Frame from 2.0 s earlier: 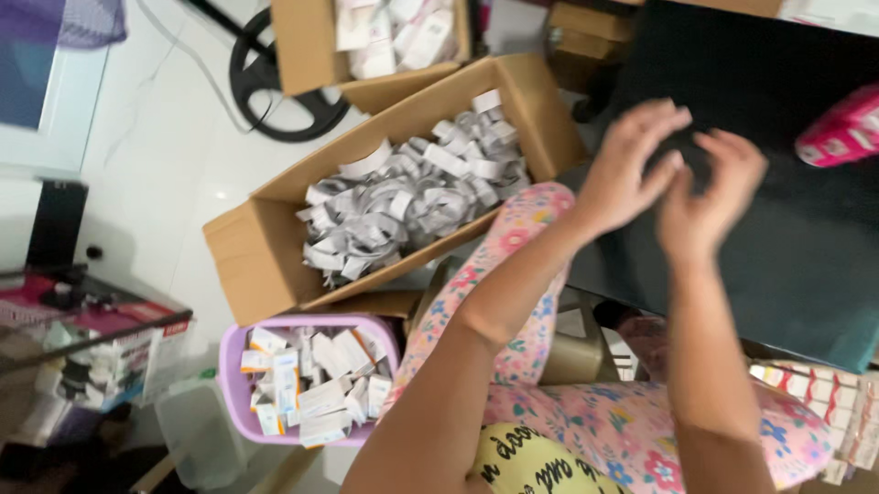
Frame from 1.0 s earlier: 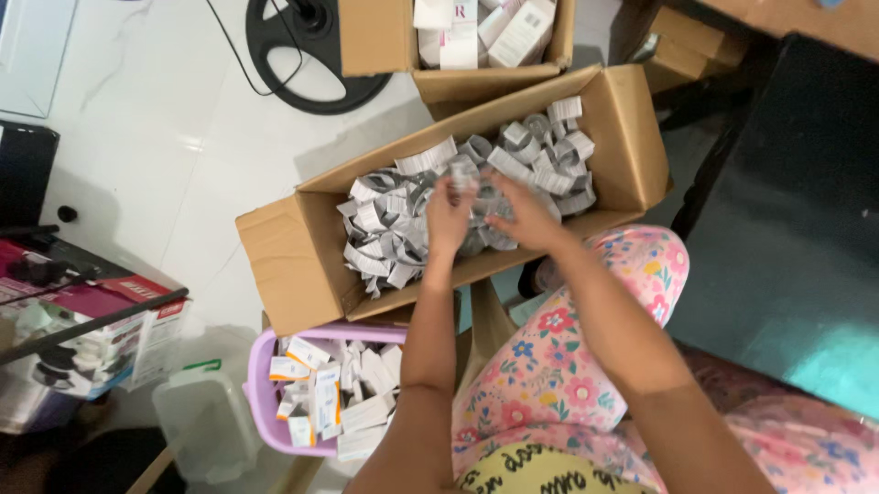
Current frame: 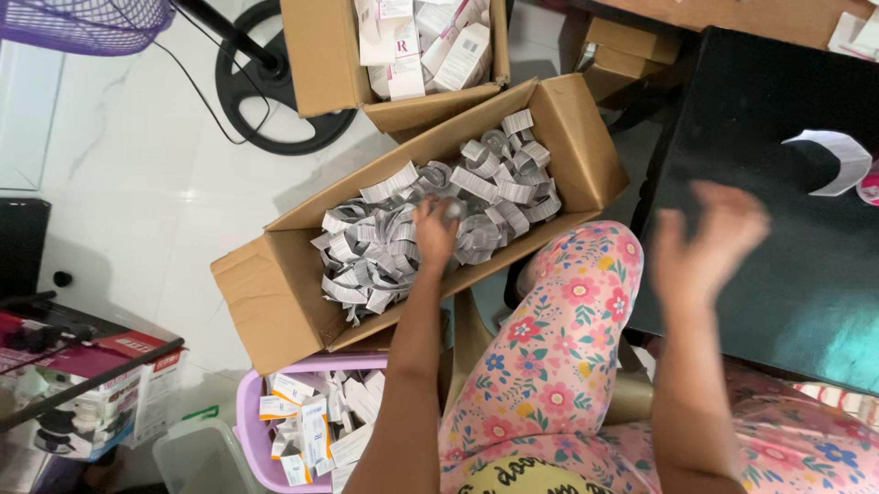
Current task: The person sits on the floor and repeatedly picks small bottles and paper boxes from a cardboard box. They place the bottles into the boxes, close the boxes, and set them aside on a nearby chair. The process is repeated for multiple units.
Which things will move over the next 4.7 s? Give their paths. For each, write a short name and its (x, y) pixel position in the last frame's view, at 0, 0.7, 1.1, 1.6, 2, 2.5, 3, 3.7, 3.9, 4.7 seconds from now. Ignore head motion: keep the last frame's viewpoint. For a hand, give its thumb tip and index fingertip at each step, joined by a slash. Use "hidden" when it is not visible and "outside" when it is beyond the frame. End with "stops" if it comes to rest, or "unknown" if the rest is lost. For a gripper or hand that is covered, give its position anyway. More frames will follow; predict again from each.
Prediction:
small clear plastic bottle: (450, 210) (546, 185) (538, 189) (540, 190) (533, 182) (741, 225) (822, 276) stops
small clear plastic bottle: hidden hidden hidden (389, 204) (395, 190) (608, 176) (775, 238) stops
white and pink Rx carton: (463, 56) (463, 56) (463, 56) (463, 56) (463, 56) (463, 56) (463, 56) (472, 43) (462, 10) (557, 104)
flattened white and pink Rx carton: (386, 25) (386, 25) (386, 25) (386, 25) (386, 25) (386, 25) (386, 25) (386, 25) (386, 25) (513, 114)
left hand: (456, 220)/(451, 200) (424, 199)/(418, 191) (424, 185)/(419, 182) (423, 209)/(414, 188) (411, 204)/(386, 186) (599, 165)/(614, 165) (784, 274)/(760, 197) (484, 78)/(445, 47) (474, 61)/(435, 37) (429, 88)/(401, 60)
right hand: (665, 226)/(689, 201) (518, 204)/(553, 164) (514, 211)/(545, 168) (517, 212)/(546, 169) (509, 208)/(540, 168) (696, 220)/(766, 215) (775, 277)/outside (497, 153)/(514, 118) (493, 153)/(513, 114) (534, 130)/(542, 114)

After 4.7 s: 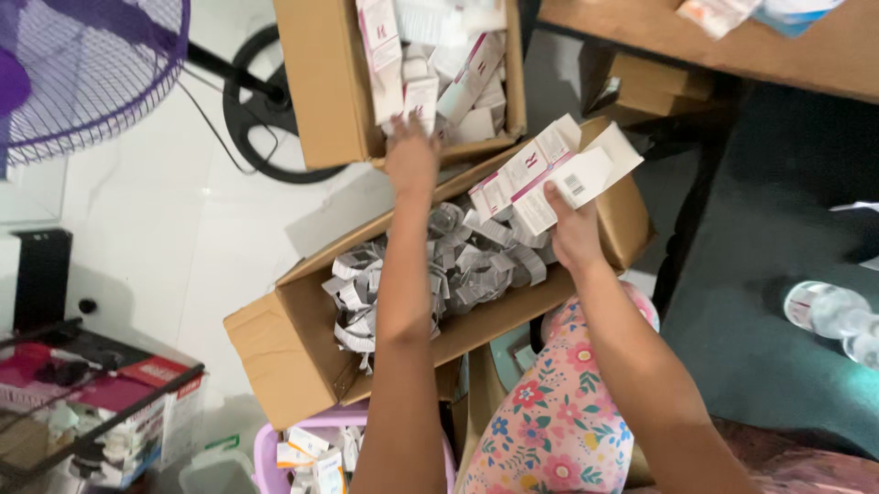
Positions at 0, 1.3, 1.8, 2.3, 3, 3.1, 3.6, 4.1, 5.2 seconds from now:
white and pink Rx carton: (419, 102) (763, 291) (798, 376) (817, 444) (788, 453) (792, 454) (725, 384) (787, 346) (756, 276)
white and pink Rx carton: (574, 182) (857, 440) (831, 427) stops
flattened white and pink Rx carton: (526, 166) (876, 416) hidden hidden hidden hidden (821, 384) stops
left hand: (438, 138)/(408, 111) (748, 338)/(740, 299) (786, 430)/(860, 391) (822, 467)/(849, 402) (776, 463)/(817, 376) (784, 468)/(829, 386) (739, 337)/(747, 334) (777, 369)/(755, 304) (761, 305)/(747, 245)
right hand: (549, 188)/(557, 168) (848, 430)/outside (840, 392)/(849, 361) outside outside outside (826, 475)/(868, 439) (743, 377)/(825, 366) (873, 307)/outside

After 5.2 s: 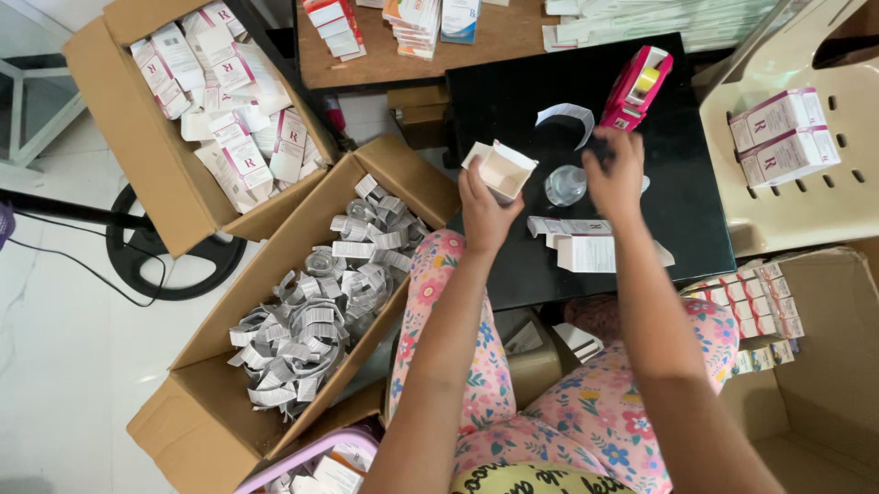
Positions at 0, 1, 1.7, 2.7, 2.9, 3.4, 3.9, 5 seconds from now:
curled white paper leaflet: (570, 113) (563, 159) (542, 133) (574, 223) (581, 231) (558, 206) (555, 200) (505, 171)
small clear plastic bottle: (564, 185) (564, 185) (559, 151) (603, 207) (607, 208) (578, 189) (572, 185) (519, 151)
white and pink Rx carton: (500, 174) (505, 167) (504, 169) (511, 151) (511, 151) (511, 151) (511, 151) (508, 167)
left hand: (520, 194)/(475, 155) (522, 191)/(478, 156) (522, 190)/(477, 156) (589, 236)/(546, 172) (594, 250)/(571, 177) (582, 216)/(549, 177) (579, 210)/(545, 181) (521, 192)/(490, 147)
right hand: (585, 161)/(595, 137) (594, 193)/(586, 145) (556, 165)/(578, 131) (595, 231)/(612, 187) (593, 235)/(602, 190) (595, 215)/(594, 189) (579, 217)/(584, 188) (523, 181)/(538, 132)

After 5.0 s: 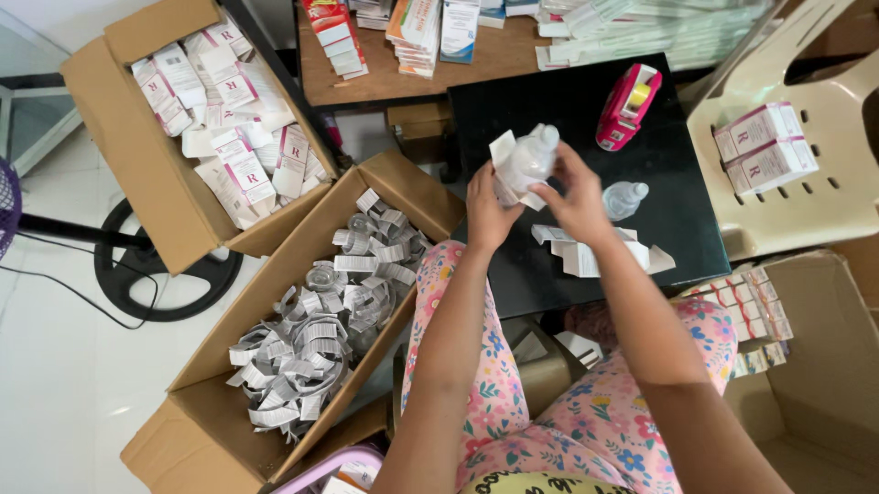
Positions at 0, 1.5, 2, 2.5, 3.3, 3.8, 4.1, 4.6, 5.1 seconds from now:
small clear plastic bottle: (529, 161) (538, 202) (533, 204) (536, 206) (535, 212) (537, 211) (536, 210) hidden hidden
white and pink Rx carton: (511, 178) (541, 204) (538, 207) (542, 209) (542, 214) (543, 214) (544, 212) (543, 214) (533, 196)
left hand: (524, 202)/(494, 159) (525, 232)/(524, 176) (528, 235)/(528, 180) (532, 238)/(527, 181) (528, 242)/(531, 185) (530, 240)/(530, 187) (527, 239)/(530, 184) (525, 243)/(535, 191) (532, 201)/(520, 184)
right hand: (530, 190)/(543, 144) (540, 210)/(536, 189) (543, 210)/(538, 195) (549, 247)/(533, 228) (550, 258)/(534, 239) (543, 260)/(530, 237) (540, 254)/(528, 232) (542, 242)/(526, 221) (567, 193)/(576, 180)

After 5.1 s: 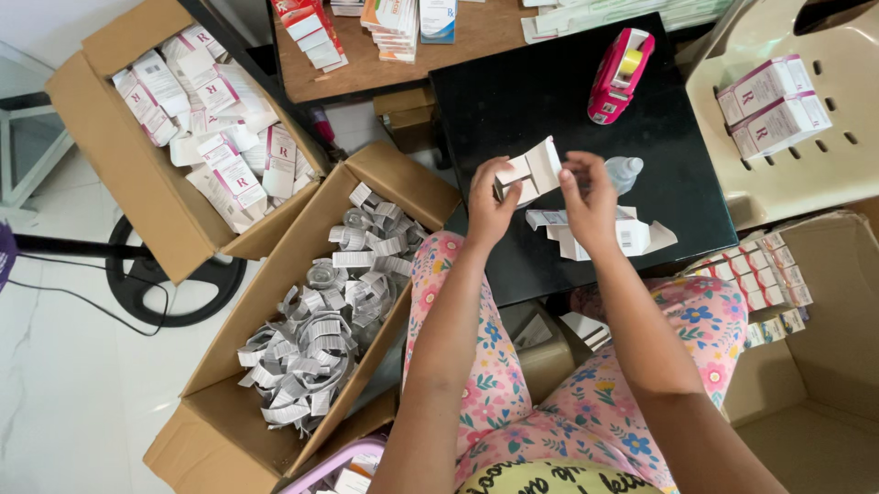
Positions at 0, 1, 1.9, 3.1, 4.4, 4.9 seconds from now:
white and pink Rx carton: (525, 177) (520, 174) (533, 171) (808, 161) hidden hidden
left hand: (524, 182)/(511, 165) (521, 192)/(497, 164) (515, 188)/(495, 166) (602, 201)/(593, 168) unknown
right hand: (559, 172)/(569, 157) (515, 200)/(518, 188) (506, 202)/(506, 180) (755, 174)/(811, 149) unknown

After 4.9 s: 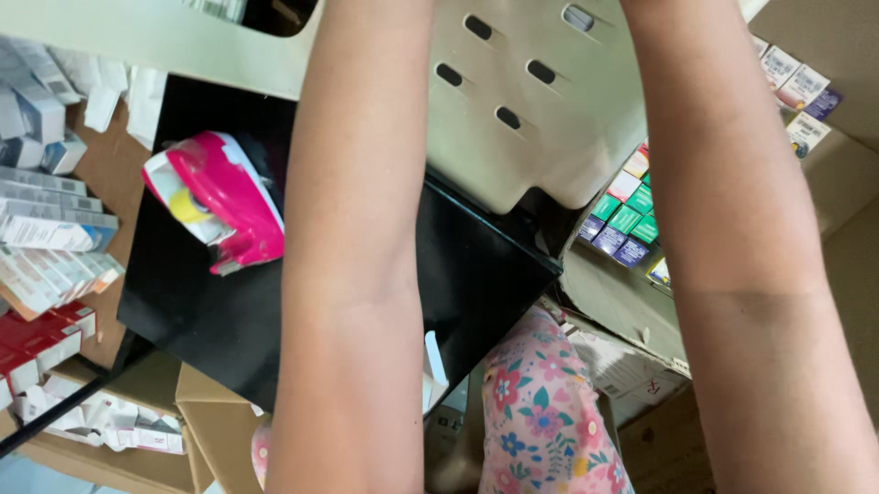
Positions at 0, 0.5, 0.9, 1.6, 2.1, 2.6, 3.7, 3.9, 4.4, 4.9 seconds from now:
white and pink Rx carton: (433, 373) (433, 373) (392, 396) (329, 329) (311, 345) (334, 340) (317, 383) (318, 384) (326, 379) (330, 346)

